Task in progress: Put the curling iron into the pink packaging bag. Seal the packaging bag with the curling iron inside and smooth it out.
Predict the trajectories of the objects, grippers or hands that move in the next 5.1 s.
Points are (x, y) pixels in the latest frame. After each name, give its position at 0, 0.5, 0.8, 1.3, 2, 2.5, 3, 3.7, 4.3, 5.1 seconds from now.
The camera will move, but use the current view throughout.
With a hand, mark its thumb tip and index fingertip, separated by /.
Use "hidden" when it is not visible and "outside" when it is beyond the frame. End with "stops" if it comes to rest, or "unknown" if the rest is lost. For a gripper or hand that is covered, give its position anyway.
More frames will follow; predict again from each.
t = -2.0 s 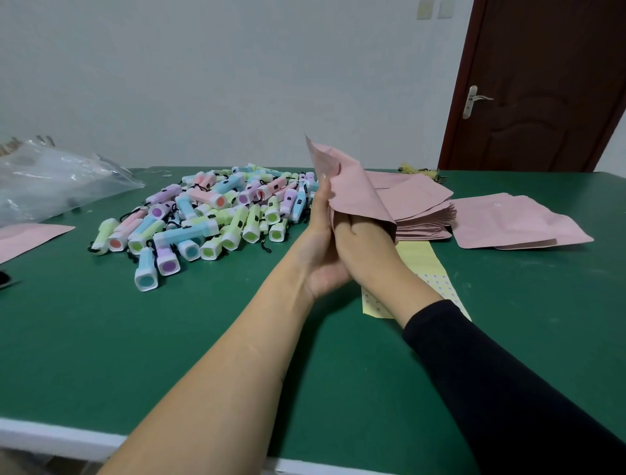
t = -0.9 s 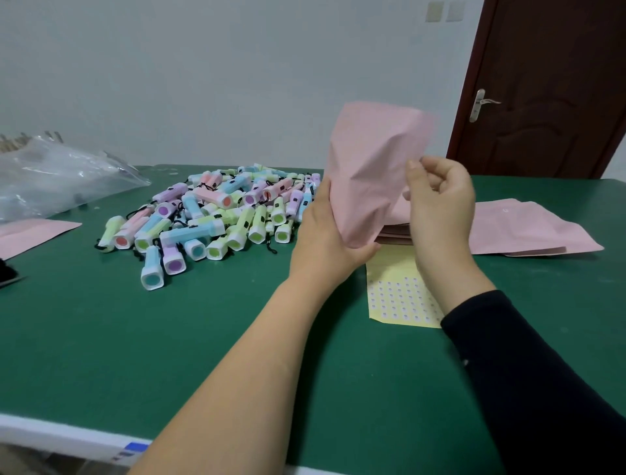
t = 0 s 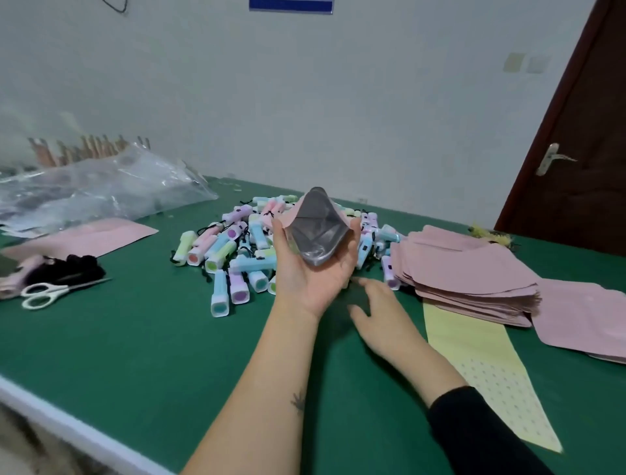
pink zip packaging bag: (316, 223) (318, 226) (336, 232) (387, 252) (394, 241) (414, 246) (451, 245) (430, 265) (435, 268) (415, 283)
small green flashlight-shaped curling iron: hidden hidden (408, 260) (419, 250) (389, 259) (420, 273) hidden hidden hidden hidden
left hand: (280, 211)/(343, 213) (279, 214)/(344, 215) (298, 215)/(363, 222) (351, 231)/(430, 241) (350, 222)/(419, 230) (368, 223)/(462, 247) (375, 233)/(436, 273) (405, 271)/(396, 265) (417, 293)/(408, 277) (413, 286)/(398, 278)
right hand: (349, 303)/(351, 276) (353, 291)/(351, 277) (428, 261)/(417, 244) (437, 254)/(451, 245) (485, 283)/(478, 247) (442, 281)/(434, 269) (474, 273)/(464, 271) (436, 280)/(443, 270) (450, 278)/(454, 272) (424, 291)/(426, 292)

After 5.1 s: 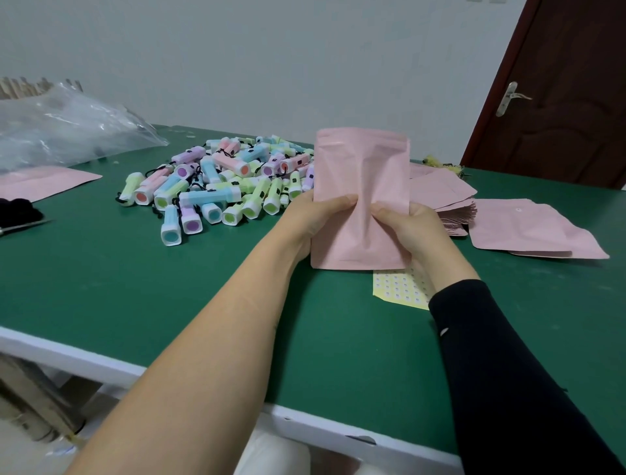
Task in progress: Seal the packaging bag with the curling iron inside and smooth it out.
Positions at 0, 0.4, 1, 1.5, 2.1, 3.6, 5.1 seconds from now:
pink zip packaging bag: (361, 199) (390, 173) (362, 183) (369, 208) (358, 218) (362, 224) (366, 254)
left hand: (358, 201)/(346, 197) (359, 186)/(332, 160) (339, 187)/(350, 194) (359, 203)/(355, 208) (353, 192)/(352, 200) (359, 201)/(354, 196) (356, 186)/(351, 190)
right hand: (369, 205)/(371, 207) (396, 180)/(384, 182) (373, 192)/(374, 193) (374, 204)/(380, 201) (361, 205)/(362, 206) (363, 207)/(374, 207) (350, 232)/(358, 229)

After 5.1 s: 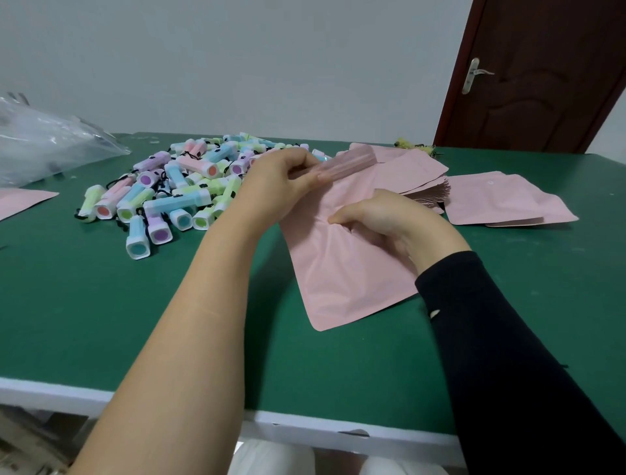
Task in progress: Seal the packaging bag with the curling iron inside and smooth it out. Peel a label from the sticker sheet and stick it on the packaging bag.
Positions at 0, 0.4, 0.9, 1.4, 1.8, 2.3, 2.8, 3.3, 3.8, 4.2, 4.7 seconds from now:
pink zip packaging bag: (344, 243) (345, 251) (351, 243) (342, 237) (335, 228) (329, 248) (341, 241) (342, 232) (339, 210) (309, 223) (294, 221)
left hand: (326, 174)/(321, 180) (341, 177)/(325, 187) (324, 184)/(314, 197) (309, 173)/(295, 190) (294, 159)/(292, 178) (338, 176)/(327, 180) (301, 177)/(281, 197) (301, 159)/(308, 175) (323, 200)/(321, 200) (285, 203)/(255, 186) (386, 254)/(377, 229)
right hand: (326, 222)/(334, 219) (329, 232)/(329, 229) (337, 185)/(346, 179) (364, 160)/(378, 177) (375, 163)/(383, 179) (346, 177)/(334, 184) (370, 165)/(366, 175) (384, 156)/(375, 167) (365, 174)/(360, 185) (407, 209)/(395, 199) (394, 256)/(388, 233)

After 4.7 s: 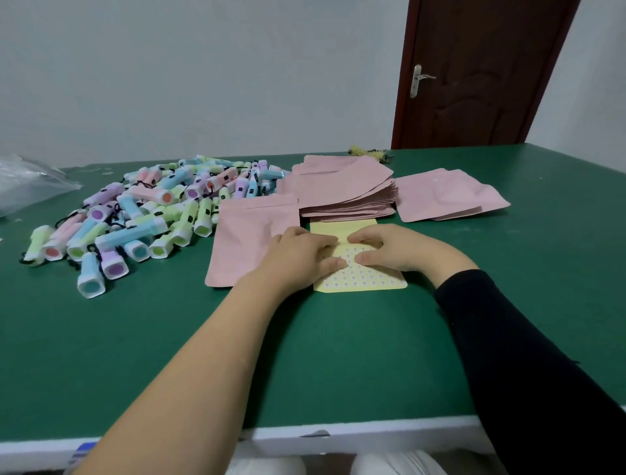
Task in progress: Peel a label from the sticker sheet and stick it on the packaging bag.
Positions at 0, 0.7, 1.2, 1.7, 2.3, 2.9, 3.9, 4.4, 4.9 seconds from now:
pink zip packaging bag: (252, 238) (252, 238) (252, 238) (268, 240) (258, 170) (281, 221) (273, 224) (276, 223) (286, 222)
small round label: hidden hidden hidden (285, 227) (297, 206) (312, 181) (301, 189) (302, 192) (307, 197)
yellow sticker sheet: (354, 259) (351, 259) (350, 262) (341, 270) stops
left hand: (343, 258)/(335, 235) (342, 251)/(333, 239) (345, 254)/(333, 226) (250, 217)/(221, 204) (251, 140)/(289, 150) (230, 164)/(267, 173) (233, 164)/(282, 176) (234, 163)/(291, 174) (251, 171)/(291, 180)
right hand: (352, 259)/(345, 238) (342, 245)/(346, 242) (343, 234)/(344, 238) (283, 235)/(282, 233) (288, 154)/(290, 149) (312, 184)/(308, 182) (307, 188)/(301, 190) (303, 190)/(322, 152) (304, 193)/(310, 195)

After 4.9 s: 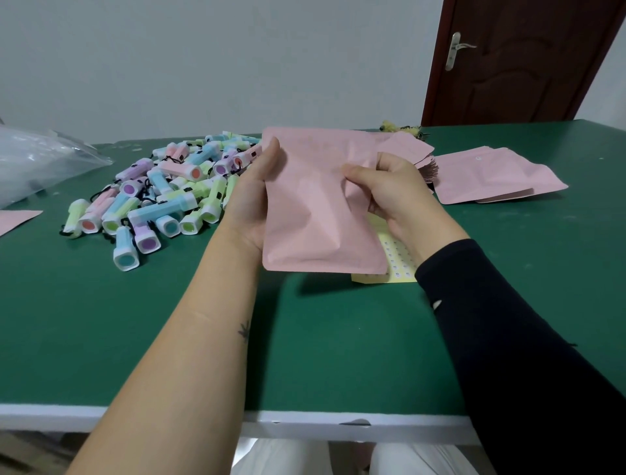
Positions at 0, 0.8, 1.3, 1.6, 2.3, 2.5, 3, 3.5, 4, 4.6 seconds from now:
pink zip packaging bag: (321, 200) (329, 221) (326, 223) (327, 221) (282, 174) (280, 174) (296, 168) (300, 164) (299, 163) (323, 184)
small round label: (343, 175) (350, 184) (346, 191) (348, 190) (263, 140) (261, 140) (282, 134) (288, 127) (286, 130) (298, 155)
left hand: (286, 145)/(329, 155) (304, 175)/(304, 169) (298, 164)/(297, 157) (282, 160)/(294, 163) (211, 167)/(230, 161) (210, 166)/(232, 157) (274, 153)/(281, 156) (293, 162)/(294, 160) (295, 176)/(300, 173) (264, 166)/(268, 177)
right hand: (340, 170)/(346, 172) (358, 155)/(350, 143) (360, 149)/(347, 159) (371, 147)/(356, 158) (327, 173)/(325, 182) (326, 172)/(325, 187) (343, 169)/(341, 173) (346, 168)/(346, 173) (324, 176)/(334, 176) (352, 184)/(356, 177)

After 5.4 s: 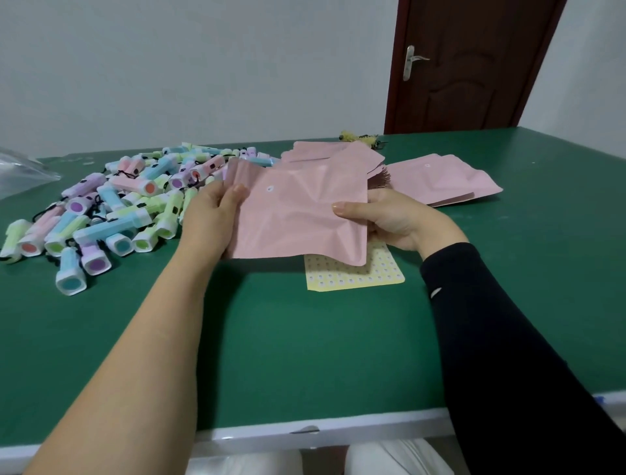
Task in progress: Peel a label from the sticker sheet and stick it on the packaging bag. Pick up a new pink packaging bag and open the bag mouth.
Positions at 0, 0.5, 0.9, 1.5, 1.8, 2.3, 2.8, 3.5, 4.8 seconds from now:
pink zip packaging bag: (298, 209) (443, 144) (422, 164) (418, 175) stops
pink zip packaging bag: (360, 157) (360, 157) (360, 157) (360, 157) (360, 157) (298, 158) (292, 162) (171, 157) (198, 182)
left hand: (240, 183)/(244, 197) (298, 205)/(283, 189) (316, 233)/(314, 221) (320, 241)/(319, 234) (320, 241)/(320, 235) (315, 237)/(316, 234) (316, 227)/(312, 220) (230, 185)/(219, 164) (271, 172)/(272, 171)
right hand: (332, 209)/(328, 207) (445, 162)/(452, 159) (428, 187)/(426, 180) (419, 191)/(430, 154) (399, 208)/(398, 195) (339, 193)/(329, 198) (329, 187)/(333, 194) (284, 175)/(277, 172) (282, 171)/(267, 173)

